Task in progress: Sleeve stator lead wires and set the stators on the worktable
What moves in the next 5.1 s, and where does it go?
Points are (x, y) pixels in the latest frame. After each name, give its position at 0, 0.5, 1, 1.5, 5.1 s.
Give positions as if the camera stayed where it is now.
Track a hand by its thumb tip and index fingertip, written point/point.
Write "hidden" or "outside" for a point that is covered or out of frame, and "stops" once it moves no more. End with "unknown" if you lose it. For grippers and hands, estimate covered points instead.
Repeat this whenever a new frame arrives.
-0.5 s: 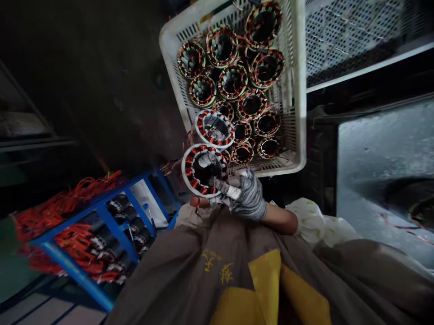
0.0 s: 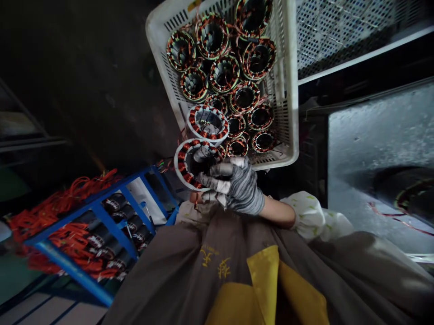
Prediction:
copper-wound stator with white end ring: hidden (206, 128) (205, 109) hidden hidden
copper-wound stator with white end ring: (197, 164) (213, 158) (203, 132) hidden hidden
right hand: (201, 193)/(195, 179) (238, 172)/(236, 171) (243, 178)/(237, 174) outside (416, 178)/(424, 167)

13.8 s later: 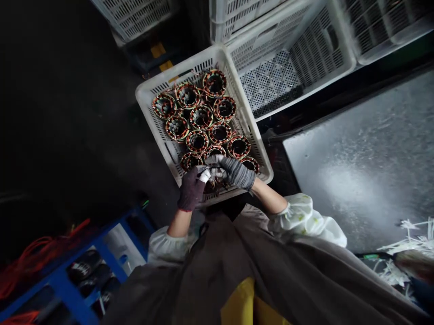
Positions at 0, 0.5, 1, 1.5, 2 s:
left hand: (207, 171)/(207, 171) (197, 137)/(198, 140) (197, 139)/(198, 142) (200, 138)/(201, 141) (207, 138)/(205, 142)

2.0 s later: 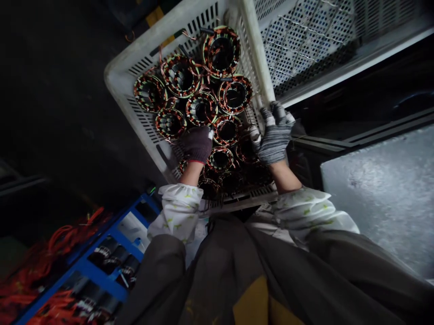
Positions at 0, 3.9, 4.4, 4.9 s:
left hand: (210, 135)/(208, 137) (172, 157)/(175, 157) stops
right hand: (250, 132)/(262, 113) (159, 108)/(159, 105) (151, 108)/(157, 106) unknown

